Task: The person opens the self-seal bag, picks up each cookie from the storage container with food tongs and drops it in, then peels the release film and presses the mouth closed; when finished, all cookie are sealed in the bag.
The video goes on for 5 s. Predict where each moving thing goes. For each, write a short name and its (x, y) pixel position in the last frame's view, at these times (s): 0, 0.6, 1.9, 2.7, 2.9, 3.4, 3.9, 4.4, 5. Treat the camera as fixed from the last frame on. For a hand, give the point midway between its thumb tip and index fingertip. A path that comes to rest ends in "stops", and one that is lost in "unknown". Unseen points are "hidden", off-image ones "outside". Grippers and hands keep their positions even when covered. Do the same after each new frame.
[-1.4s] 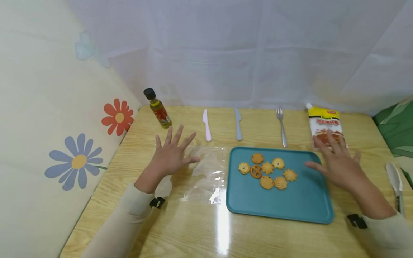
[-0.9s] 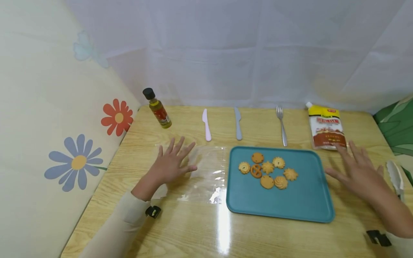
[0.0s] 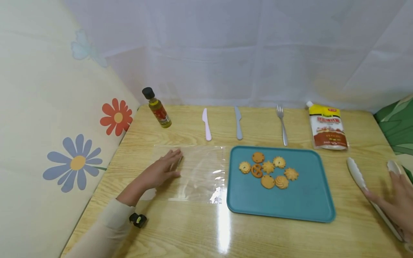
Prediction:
white-tipped metal food tongs: (383, 197) (382, 196) (377, 188) (345, 177) (337, 177) (316, 174) (309, 171) (307, 171) (305, 171)
right hand: (364, 177) (365, 190) (363, 186) (333, 176) (324, 176) (305, 178) (298, 173) (294, 174) (290, 174)

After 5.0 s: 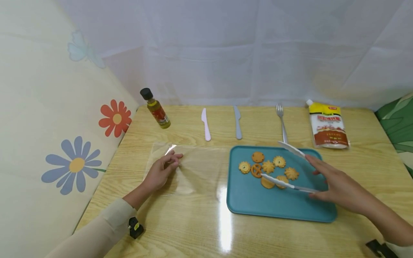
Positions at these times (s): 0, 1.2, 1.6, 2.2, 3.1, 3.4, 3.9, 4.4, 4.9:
white-tipped metal food tongs: (303, 174) (300, 174) (294, 173) (283, 170) (281, 169) (281, 168) (281, 169) (281, 170) (283, 167)
left hand: (167, 162) (169, 165) (169, 165) (170, 166) (194, 168) (195, 169) (194, 166) (191, 159) (188, 157)
right hand: (290, 173) (288, 173) (281, 172) (271, 169) (269, 168) (269, 168) (269, 168) (269, 169) (272, 167)

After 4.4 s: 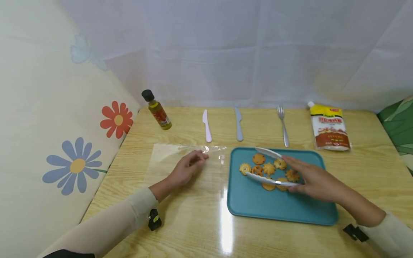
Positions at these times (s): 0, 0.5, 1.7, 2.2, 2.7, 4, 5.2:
white-tipped metal food tongs: (281, 171) (284, 168) (283, 161) (281, 163) (281, 162) (275, 162) (222, 166)
brown round cookie with dark specks: (259, 159) (259, 159) (259, 157) (258, 158) (258, 159) (253, 159) (203, 166)
right hand: (270, 171) (273, 169) (272, 162) (272, 164) (271, 163) (264, 162) (213, 165)

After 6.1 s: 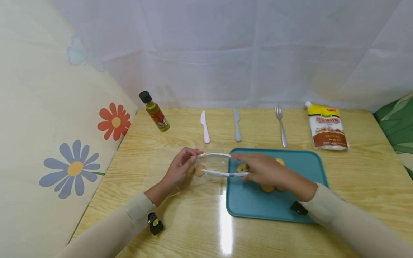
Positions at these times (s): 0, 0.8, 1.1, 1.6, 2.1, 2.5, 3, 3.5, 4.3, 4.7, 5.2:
white-tipped metal food tongs: (229, 165) (265, 165) (279, 169) (297, 172) (312, 177) (321, 181) (322, 181) (325, 178) (323, 175) (316, 172) (295, 167)
golden star-shaped cookie: (291, 176) (291, 176) (291, 176) (291, 176) (291, 176) (291, 176) (291, 176) (291, 176) (292, 170) (285, 168) (265, 167)
right hand: (222, 166) (257, 166) (270, 168) (289, 173) (304, 178) (312, 183) (313, 182) (318, 179) (315, 177) (306, 174) (286, 169)

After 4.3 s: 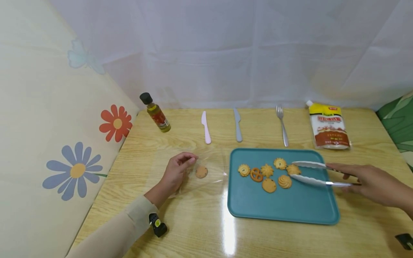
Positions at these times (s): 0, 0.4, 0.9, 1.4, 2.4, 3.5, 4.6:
white-tipped metal food tongs: (325, 175) (318, 172) (296, 167) (269, 163) (226, 165) (230, 167) (258, 170)
golden star-shaped cookie: (294, 170) (286, 168) (266, 167) (240, 165) (202, 170) stops
right hand: (317, 177) (308, 173) (288, 168) (261, 163) (216, 163) (221, 164) (251, 169)

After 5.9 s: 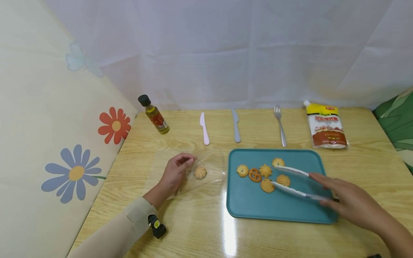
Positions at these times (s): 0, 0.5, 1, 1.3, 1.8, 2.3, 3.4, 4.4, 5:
white-tipped metal food tongs: (308, 186) (313, 189) (312, 189) (312, 189) (310, 186) (302, 180) (254, 166) (228, 165) (229, 166)
golden swirl cookie: (283, 181) (283, 181) (283, 181) (284, 181) (282, 178) (273, 174) (229, 167) (206, 168) (206, 169)
right hand: (297, 187) (303, 191) (302, 192) (303, 191) (301, 189) (292, 182) (246, 167) (219, 164) (221, 165)

